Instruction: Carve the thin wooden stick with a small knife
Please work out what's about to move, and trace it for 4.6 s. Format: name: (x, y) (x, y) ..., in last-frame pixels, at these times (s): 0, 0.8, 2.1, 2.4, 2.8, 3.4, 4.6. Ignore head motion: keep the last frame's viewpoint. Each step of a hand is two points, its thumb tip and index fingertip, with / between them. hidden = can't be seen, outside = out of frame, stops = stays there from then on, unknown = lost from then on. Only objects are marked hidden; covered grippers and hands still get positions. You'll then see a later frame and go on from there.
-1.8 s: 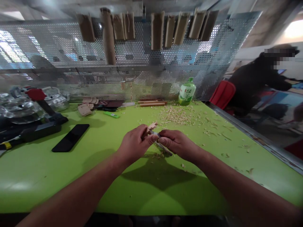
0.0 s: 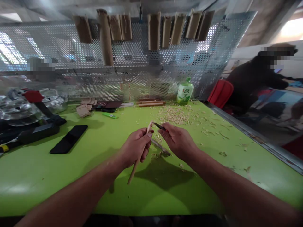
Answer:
thin wooden stick: (141, 152) (140, 156) (138, 157) (139, 153) (139, 154) (137, 158) (140, 145)
left hand: (152, 133)/(153, 136) (154, 135)/(151, 145) (153, 138)/(149, 147) (151, 138)/(148, 145) (151, 139)/(149, 145) (154, 138)/(151, 148) (151, 136)/(148, 141)

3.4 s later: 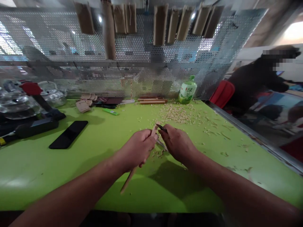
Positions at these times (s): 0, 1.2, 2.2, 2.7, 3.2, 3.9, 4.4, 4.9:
thin wooden stick: (141, 156) (143, 142) (143, 149) (143, 150) (142, 149) (142, 149) (147, 138) (146, 126)
black and orange utility knife: (165, 131) (172, 134) (167, 130) (166, 130) (166, 132) (170, 141) (168, 132) (170, 134)
left hand: (158, 136)/(154, 146) (155, 133)/(151, 139) (157, 134)/(154, 139) (157, 133)/(156, 139) (156, 136)/(154, 142) (158, 136)/(156, 141) (157, 135)/(155, 138) (151, 127)/(151, 127)
right hand: (160, 130)/(163, 136) (165, 125)/(169, 134) (161, 129)/(165, 135) (160, 129)/(164, 135) (159, 131)/(165, 138) (159, 132)/(165, 140) (161, 131)/(167, 136) (161, 137)/(168, 143)

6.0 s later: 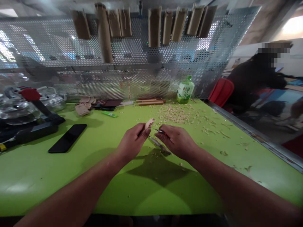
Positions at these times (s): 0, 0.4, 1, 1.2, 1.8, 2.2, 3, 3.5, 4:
thin wooden stick: (144, 131) (146, 132) (146, 133) (147, 133) (148, 132) (148, 134) (138, 143) (142, 147) (141, 150)
black and orange utility knife: (165, 134) (164, 134) (162, 135) (162, 136) (162, 136) (163, 135) (166, 126) (165, 133) (165, 133)
left hand: (151, 128)/(149, 134) (152, 131)/(150, 136) (152, 131)/(150, 136) (152, 133)/(147, 139) (151, 134)/(147, 139) (154, 134)/(150, 143) (149, 130)/(146, 138) (158, 135)/(154, 139) (153, 129)/(153, 141)
right hand: (155, 133)/(163, 138) (155, 133)/(161, 137) (157, 134)/(159, 137) (158, 135)/(159, 137) (156, 135)/(159, 138) (157, 135)/(158, 137) (162, 127)/(163, 128) (154, 131)/(155, 136) (155, 131)/(155, 131)

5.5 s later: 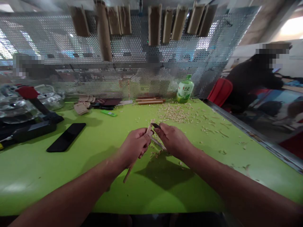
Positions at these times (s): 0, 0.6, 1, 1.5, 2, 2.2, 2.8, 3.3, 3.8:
thin wooden stick: (139, 150) (139, 150) (141, 139) (143, 139) (148, 133) (147, 133) (145, 129) (146, 132) (147, 132)
black and orange utility knife: (163, 131) (165, 138) (165, 127) (164, 129) (165, 134) (166, 135) (166, 132) (162, 133) (161, 133)
left hand: (153, 133)/(149, 141) (154, 133)/(153, 140) (152, 130)/(152, 133) (155, 134)/(156, 136) (154, 135)/(153, 140) (155, 135)/(153, 140) (152, 130)/(153, 129) (154, 132)/(156, 131) (154, 133)/(155, 134)
right hand: (155, 128)/(159, 135) (153, 130)/(160, 138) (158, 127)/(165, 134) (157, 128)/(163, 135) (155, 132)/(159, 138) (156, 132)/(160, 139) (156, 131)/(158, 132) stops

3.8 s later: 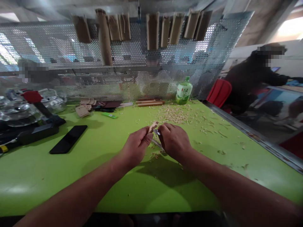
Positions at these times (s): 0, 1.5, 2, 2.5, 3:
thin wooden stick: (147, 133) (140, 150) (142, 139) (146, 130) (151, 124)
black and orange utility knife: (161, 134) (161, 126) (161, 135) (155, 142) (159, 136)
left hand: (153, 134)/(155, 135) (152, 132)/(152, 136) (145, 123)/(147, 124) (149, 124)/(148, 124) (82, 132)/(66, 129)
right hand: (159, 132)/(159, 133) (161, 127)/(158, 125) (150, 135)/(155, 134) (146, 144)/(151, 146) (152, 135)/(158, 141)

